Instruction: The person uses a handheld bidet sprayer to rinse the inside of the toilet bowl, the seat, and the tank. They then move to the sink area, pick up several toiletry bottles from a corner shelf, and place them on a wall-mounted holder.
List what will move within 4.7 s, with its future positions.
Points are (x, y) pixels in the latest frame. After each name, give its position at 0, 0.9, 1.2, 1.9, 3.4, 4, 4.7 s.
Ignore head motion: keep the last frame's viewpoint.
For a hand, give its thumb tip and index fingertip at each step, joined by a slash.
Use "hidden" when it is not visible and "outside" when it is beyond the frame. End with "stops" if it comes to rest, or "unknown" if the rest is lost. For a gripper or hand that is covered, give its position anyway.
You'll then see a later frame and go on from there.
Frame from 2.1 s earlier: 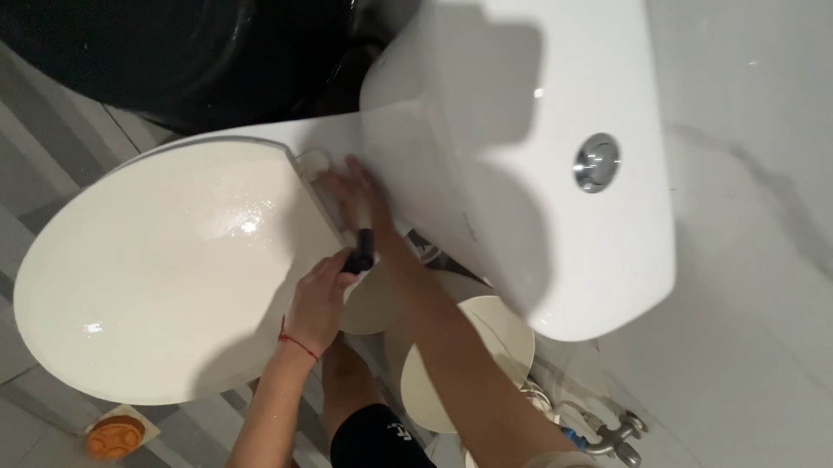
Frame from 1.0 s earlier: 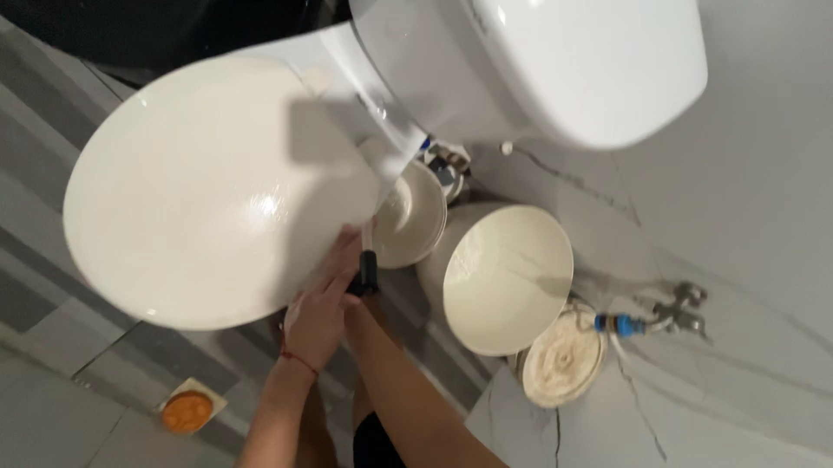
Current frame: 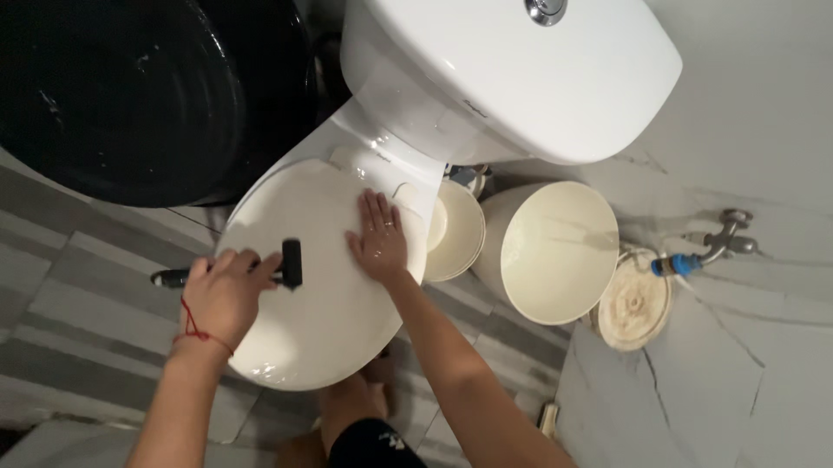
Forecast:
black handheld bidet sprayer: (271, 269) (258, 224) (201, 272) (220, 144) (178, 273) (230, 310) (239, 184)
left hand: (266, 286)/(276, 261) (240, 216)/(264, 207) (184, 263)/(212, 262) (207, 154)/(223, 135) (162, 272)/(186, 276) (205, 312)/(237, 303) (212, 193)/(237, 172)
right hand: (350, 237)/(363, 200) (337, 192)/(355, 179) (304, 231)/(344, 224) (236, 258)/(281, 253) (199, 281)/(238, 271) (277, 249)/(320, 262) (258, 305)/(291, 323)

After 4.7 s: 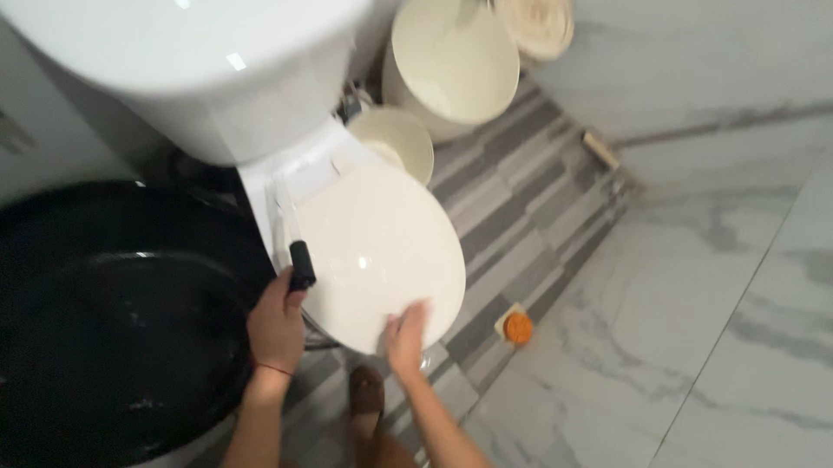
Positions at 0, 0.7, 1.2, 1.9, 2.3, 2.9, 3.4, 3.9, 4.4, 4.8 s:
black handheld bidet sprayer: (299, 270) (179, 162) (153, 193) (129, 207) (149, 189) (254, 142) (246, 118) (318, 51) (260, 71) (120, 116)
left hand: (298, 290)/(290, 268) (142, 158)/(160, 156) (103, 102)/(142, 106) (68, 95)/(103, 68) outside (300, 88)/(325, 38) (211, 28)/outside outside (340, 51)/(355, 5) outside
right hand: (391, 310)/(417, 295) (184, 163)/(184, 138) (164, 197)/(151, 186) (104, 222)/(143, 226) (127, 205)/(159, 213) (247, 156)/(240, 166) (248, 132)/(234, 132) (316, 65)/(296, 65) (265, 79)/(249, 99) (108, 122)/(122, 142)

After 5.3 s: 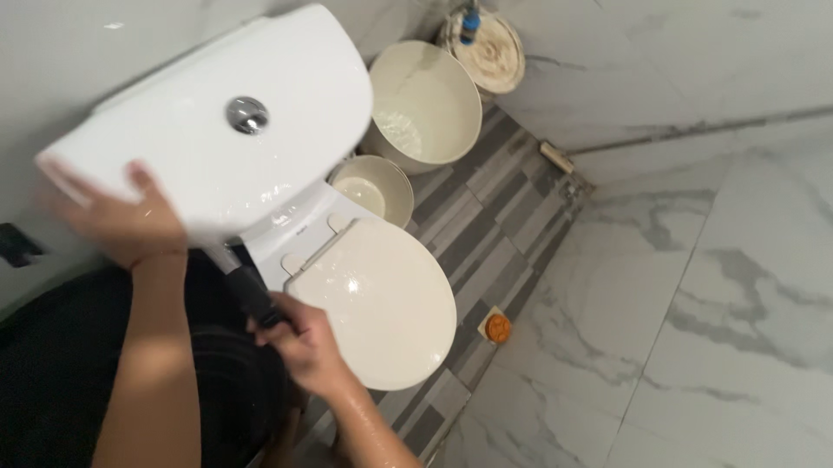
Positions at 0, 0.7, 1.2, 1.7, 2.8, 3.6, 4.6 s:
black handheld bidet sprayer: (255, 302) (445, 400) (522, 451) (543, 455) (494, 378) (470, 348) (466, 424)
cream toilet lid: (375, 303) (375, 303) (375, 303) (393, 285) (345, 226) (361, 227) (407, 253)
left hand: (137, 162)/(57, 158) (287, 253)/(292, 218) (449, 378)/(459, 352) (460, 362)/(460, 352) (349, 234)/(362, 202) (346, 228)/(361, 196) (375, 259)/(401, 233)
right hand: (271, 320)/(257, 309) (450, 423)/(422, 407) (523, 454)/(503, 440) (545, 457)/(522, 445) (515, 393)/(470, 372) (481, 358)/(452, 345) (468, 410)/(458, 405)

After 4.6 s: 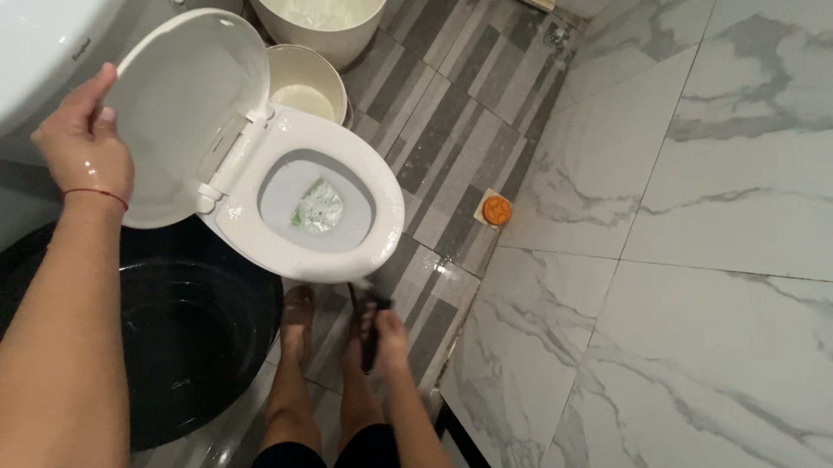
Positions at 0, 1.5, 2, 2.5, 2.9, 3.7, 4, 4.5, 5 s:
black handheld bidet sprayer: (372, 322) (335, 370) (47, 324) outside outside outside stops
cream toilet lid: (186, 117) (312, 210) (340, 247) stops
left hand: (104, 112)/(113, 73) (328, 278)/(358, 262) (247, 230)/(258, 239) outside outside (5, 376)/(16, 364) outside outside (237, 143)/(243, 134)
right hand: (382, 311)/(372, 308) (371, 375)/(362, 369) (189, 333)/(194, 306) outside outside outside (28, 326)/(26, 320) (25, 306)/(25, 307) (456, 215)/(449, 247)

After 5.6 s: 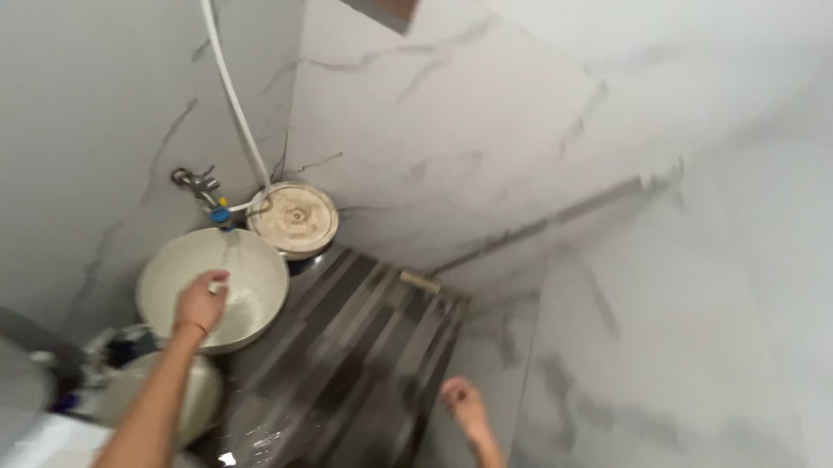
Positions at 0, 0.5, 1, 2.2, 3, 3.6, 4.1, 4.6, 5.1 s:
left hand: (231, 287)/(232, 275) (236, 235)/(223, 211) (210, 244)/(208, 221) outside outside unknown
right hand: (446, 380)/(443, 387) (420, 306)/(420, 312) (377, 295)/(380, 299) outside outside unknown

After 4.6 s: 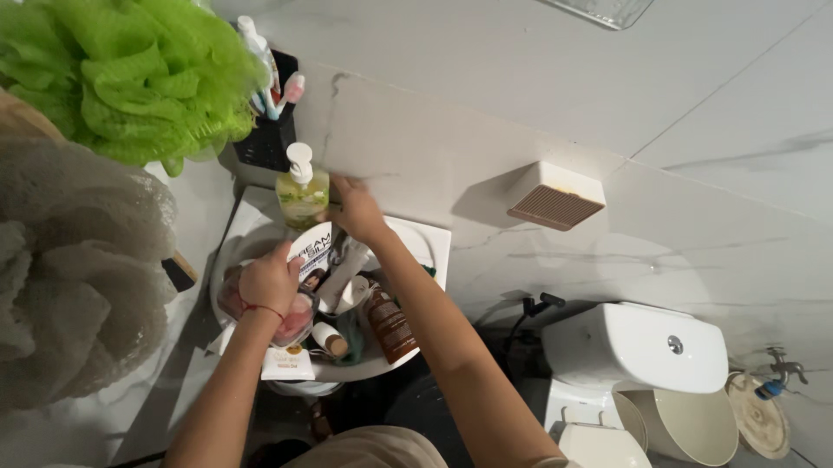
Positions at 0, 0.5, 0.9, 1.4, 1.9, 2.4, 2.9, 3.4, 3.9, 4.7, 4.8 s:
yellow soap pump bottle: (302, 195) (305, 212) stops
clear box with pink soap: (264, 303) (264, 302) (258, 292) (244, 251) (252, 269) stops
slim white bottle: (344, 270) (344, 270) (344, 270) (338, 280) (398, 278) (408, 271) (406, 246) stops
green bottle with white top and brown cap: (328, 338) (328, 338) (328, 338) (328, 338) (328, 338) (328, 338) (324, 357) (330, 335) (294, 331) (284, 370) (282, 372)
white Cream Silk tube: (312, 255) (312, 255) (312, 255) (312, 255) (312, 260) (322, 285) stops
dark bottle with white oval cap: (353, 294) (353, 294) (353, 294) (353, 294) (353, 294) (353, 294) (353, 294) (353, 294) (338, 301) (333, 311) (345, 306)
left hand: (301, 260)/(293, 251) (300, 259)/(291, 243) (319, 310)/(304, 279) (275, 286)/(285, 268) (325, 283)/(304, 271) (322, 327)/(308, 309) (310, 331)/(323, 325) (337, 347)/(330, 316) (273, 307)/(275, 297) (281, 319)/(283, 319) (278, 320)/(280, 319)
right hand: (327, 211)/(335, 175) (339, 217)/(348, 207) (357, 217)/(336, 211) (353, 247)/(353, 251) (401, 241)/(403, 236) (397, 241)/(401, 241) (403, 236)/(432, 209) (356, 341)/(357, 323) (353, 293)/(348, 285) stops

